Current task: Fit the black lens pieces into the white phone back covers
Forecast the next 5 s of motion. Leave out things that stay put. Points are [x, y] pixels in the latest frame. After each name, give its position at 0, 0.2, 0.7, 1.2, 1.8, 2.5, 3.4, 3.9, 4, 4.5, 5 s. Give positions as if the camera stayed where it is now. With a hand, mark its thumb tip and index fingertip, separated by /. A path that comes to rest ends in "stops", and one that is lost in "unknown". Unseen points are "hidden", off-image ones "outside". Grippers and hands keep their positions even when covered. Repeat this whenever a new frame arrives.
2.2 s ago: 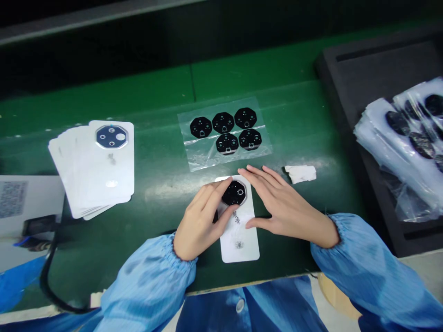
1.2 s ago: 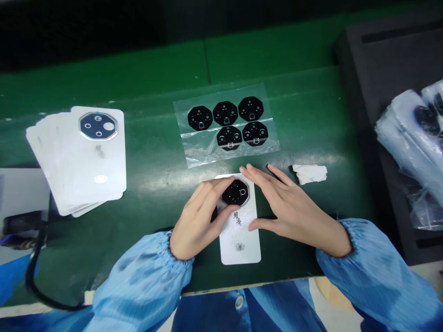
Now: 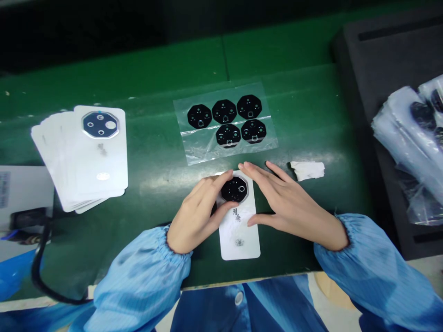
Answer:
white phone back cover: [238, 217] [238, 217] [238, 217] [238, 217] [238, 217] [238, 217] [238, 217] [238, 217] [238, 217] [235, 215] [230, 229]
black octagonal lens piece: [234, 189] [234, 189] [234, 189] [233, 190] [234, 188] [233, 189] [235, 189] [236, 189] [236, 189] [228, 192] [219, 203]
left hand: [235, 204]/[232, 171] [236, 203]/[233, 171] [234, 203]/[235, 172] [236, 204]/[233, 170] [237, 201]/[234, 167] [236, 199]/[235, 166] [235, 200]/[232, 159] [234, 209]/[216, 159] [234, 209]/[216, 160] [236, 210]/[219, 167] [216, 192]/[216, 183]

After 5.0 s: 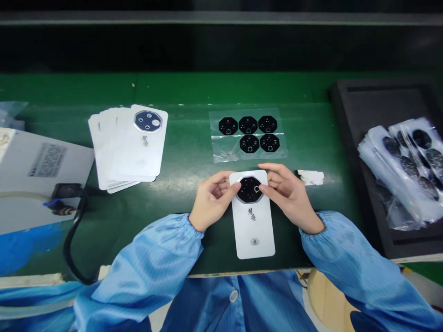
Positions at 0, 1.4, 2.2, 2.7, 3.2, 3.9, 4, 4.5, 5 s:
white phone back cover: [252, 214] [248, 216] [269, 62] [279, 58] stops
black octagonal lens piece: [249, 189] [247, 194] [272, 35] [284, 37] stops
white phone back cover: [145, 142] [145, 142] [145, 142] [144, 142] [135, 143] [253, 226] [254, 226] [255, 213] [255, 216]
left hand: [243, 184]/[242, 178] [237, 190]/[238, 185] [251, 68]/[246, 66] [175, 130]/[150, 117] [129, 130]/[118, 120] [253, 187]/[255, 185] [254, 186]/[255, 186] [255, 182]/[253, 181] [252, 184]/[253, 178]
right hand: [261, 187]/[259, 167] [260, 197]/[256, 176] [284, 174]/[288, 152] [277, 198]/[268, 179] [275, 195]/[265, 179] [252, 217]/[265, 164] [253, 217]/[267, 163] [258, 197]/[261, 162] [257, 197]/[261, 160]

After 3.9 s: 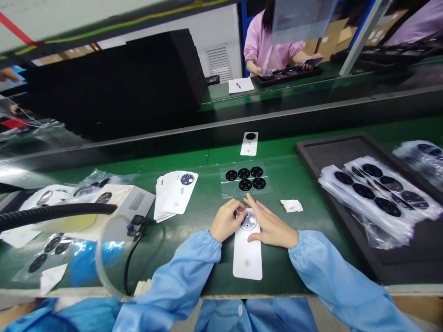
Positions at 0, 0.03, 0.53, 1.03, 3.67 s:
white phone back cover: [248, 243] [249, 244] [247, 241] [245, 246] [262, 241]
left hand: [246, 212]/[248, 211] [247, 212]/[248, 212] [250, 211]/[248, 210] [247, 211]/[248, 208] [264, 262]/[251, 230]
right hand: [250, 240]/[249, 194] [250, 240]/[250, 193] [255, 225]/[252, 195] [254, 224]/[252, 194] unknown

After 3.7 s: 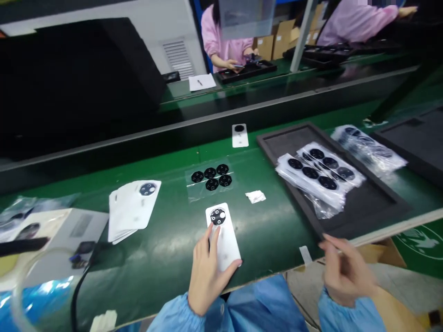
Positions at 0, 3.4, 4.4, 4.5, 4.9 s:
white phone back cover: [223, 236] [124, 326] [118, 241] [126, 237] [134, 236]
small white wiping cloth: [255, 196] [252, 196] [164, 207] [166, 205] [151, 200]
left hand: [233, 255]/[217, 227] outside/[91, 295] [106, 217]/[94, 173] [118, 216]/[103, 176] [124, 220]/[98, 186]

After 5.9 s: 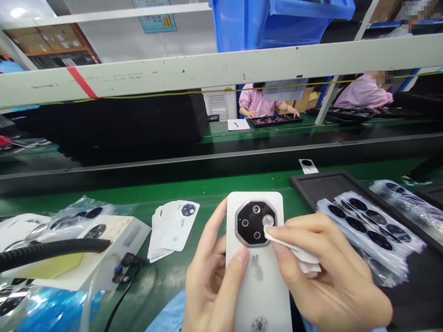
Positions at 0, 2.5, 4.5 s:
white phone back cover: [257, 269] [258, 262] [249, 278]
small white wiping cloth: [294, 250] [284, 249] [304, 259]
left hand: [247, 237]/[226, 208] [246, 240]/[224, 210] [235, 240]/[220, 201]
right hand: [282, 236]/[271, 234] [272, 242]/[262, 233] [280, 252]/[277, 253]

